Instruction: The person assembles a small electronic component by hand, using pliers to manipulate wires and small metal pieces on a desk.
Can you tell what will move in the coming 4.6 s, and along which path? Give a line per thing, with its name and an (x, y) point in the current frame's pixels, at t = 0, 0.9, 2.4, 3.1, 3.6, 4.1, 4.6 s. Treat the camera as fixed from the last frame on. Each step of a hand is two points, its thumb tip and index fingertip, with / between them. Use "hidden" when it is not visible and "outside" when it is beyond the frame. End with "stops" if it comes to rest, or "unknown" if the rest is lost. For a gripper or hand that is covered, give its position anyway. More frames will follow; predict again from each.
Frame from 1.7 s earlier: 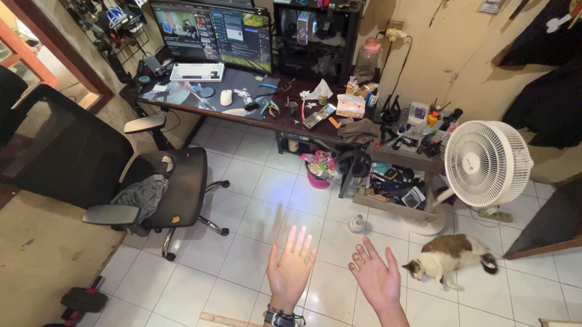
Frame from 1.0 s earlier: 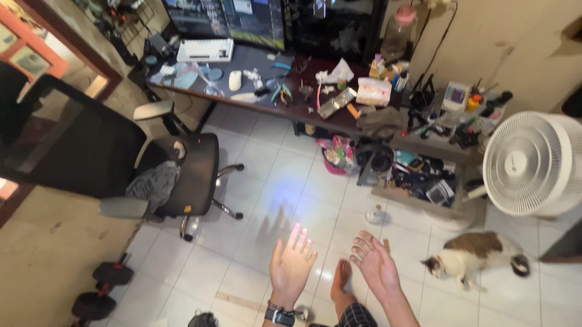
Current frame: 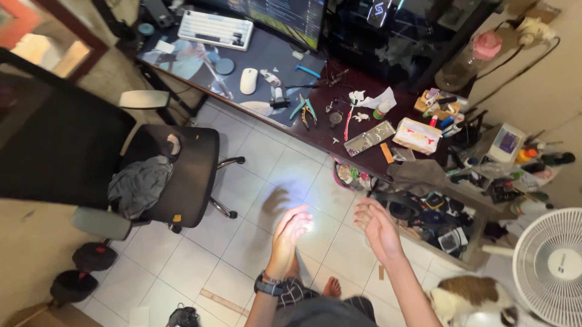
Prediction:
dark metal disc with silver shaft: (336, 117) (336, 117) (333, 108) (346, 96) (329, 112) (329, 114) (322, 100)
small dark metal fitting: hidden (308, 96) (316, 73) (296, 79) stops
left hand: (296, 219)/(304, 209) (313, 97)/(310, 87) (315, 74)/(317, 74) (299, 79)/(297, 80) (301, 84)/(300, 86) (301, 81)/(299, 83) (298, 80)/(299, 80)
right hand: (372, 207)/(363, 201) (334, 94)/(335, 89) (328, 65)/(323, 59) (335, 58)/(333, 50) (320, 81)/(321, 68) (317, 82)/(320, 79) (312, 69)/(313, 67)

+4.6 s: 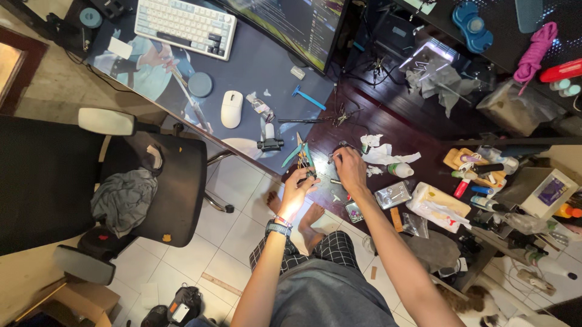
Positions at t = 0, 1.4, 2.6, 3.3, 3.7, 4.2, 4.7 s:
dark metal disc with silver shaft: (340, 151) (369, 187) (383, 210) (389, 212) (390, 210) (395, 215) (401, 222)
left hand: (311, 178)/(313, 170) (364, 197)/(364, 178) (374, 213)/(379, 201) (377, 213)/(382, 202) (376, 212)/(379, 199) (384, 217)/(385, 209) (389, 224)/(385, 213)
right hand: (334, 157)/(336, 154) (373, 181)/(370, 165) (389, 207)/(385, 205) (412, 206)/(401, 207) (401, 222)/(406, 211) (397, 221)/(405, 215) (406, 222)/(412, 214)

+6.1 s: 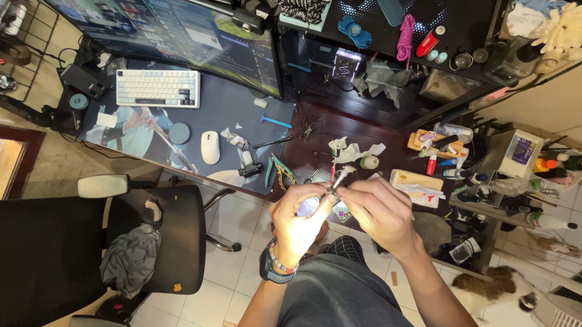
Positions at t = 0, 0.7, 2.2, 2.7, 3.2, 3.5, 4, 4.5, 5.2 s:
dark metal disc with silver shaft: (333, 190) (340, 196) (333, 188) (333, 191) (338, 192) (338, 191) (337, 194) (336, 195) (341, 199)
left hand: (332, 196)/(320, 188) (343, 206)/(331, 194) (331, 197)/(325, 188) (329, 195)/(324, 184) (334, 199)/(328, 189) (334, 199)/(328, 188) (332, 199)/(329, 190) (330, 198)/(327, 189) (335, 203)/(333, 195)
right hand: (341, 197)/(343, 188) (345, 198)/(355, 191) (346, 192)/(344, 193) (346, 199)/(345, 190) (346, 203)/(346, 197) (345, 200)/(343, 199) (342, 201)/(343, 203) (343, 201)/(341, 203) (346, 208)/(346, 205)

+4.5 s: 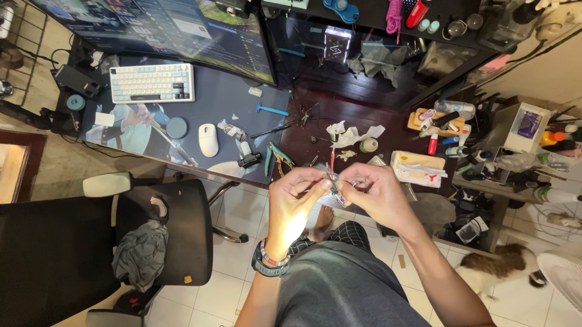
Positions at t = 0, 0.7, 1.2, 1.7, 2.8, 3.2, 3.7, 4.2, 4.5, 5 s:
dark metal disc with silver shaft: (333, 180) (338, 185) (337, 183) (322, 182) (242, 192) (222, 172) (184, 180) (176, 180) stops
teal-handled cutting pliers: (274, 155) (274, 155) (274, 155) (274, 155) (261, 158) (223, 156) (47, 175) outside outside outside
left hand: (327, 184)/(324, 174) (332, 188)/(330, 181) (332, 184)/(331, 176) (316, 175)/(313, 171) (241, 193)/(240, 192) (217, 176)/(216, 173) (181, 186)/(162, 178) (178, 187)/(160, 180) (176, 186)/(160, 178) (176, 183)/(163, 177)
right hand: (340, 186)/(339, 188) (343, 193)/(344, 190) (344, 187)/(344, 189) (373, 160)/(370, 162) (277, 156)/(281, 152) (267, 166)/(264, 145) (209, 180)/(222, 178) (192, 192)/(185, 171) (191, 189)/(182, 167) (202, 185)/(189, 169)

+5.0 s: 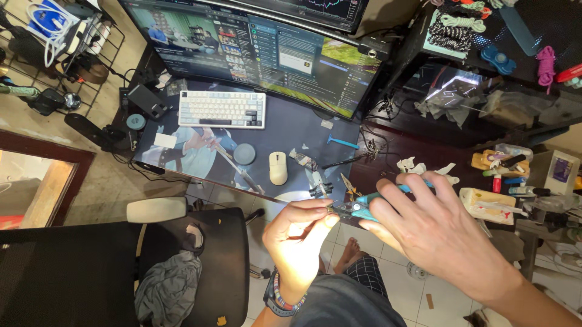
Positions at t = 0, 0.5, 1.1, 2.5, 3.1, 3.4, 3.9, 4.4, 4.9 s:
dark metal disc with silver shaft: (336, 211) (338, 211) (333, 207) (349, 203) (343, 203) (341, 203) (343, 205) (339, 206) (335, 200)
teal-handled cutting pliers: (367, 205) (367, 212) (374, 205) (379, 202) (381, 201) (388, 196) (372, 193) (362, 193) (353, 200)
left hand: (335, 218)/(323, 211) (336, 220)/(323, 213) (331, 218)/(320, 210) (346, 212)/(332, 198) (340, 213)/(323, 201) (336, 213)/(319, 204) (337, 215)/(320, 208) (334, 216)/(319, 210) (334, 205)/(330, 190)
right hand: (385, 223)/(379, 206) (397, 227)/(390, 212) (384, 223)/(393, 216) (361, 205)/(370, 187) (364, 205)/(365, 198) (368, 201)/(372, 200) (354, 211)/(354, 200) (352, 209)/(351, 203) (346, 209)/(346, 196)

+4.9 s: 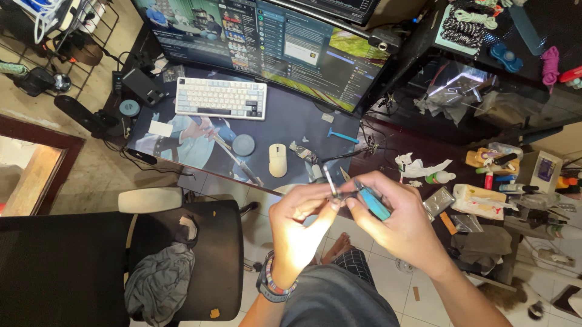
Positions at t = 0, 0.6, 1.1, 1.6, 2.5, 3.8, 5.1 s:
right hand: (349, 204)/(349, 191) (355, 213)/(360, 181) (358, 210)/(362, 173) (356, 205)/(361, 172) (360, 207)/(360, 175) (360, 197)/(358, 178) (355, 201)/(364, 170)

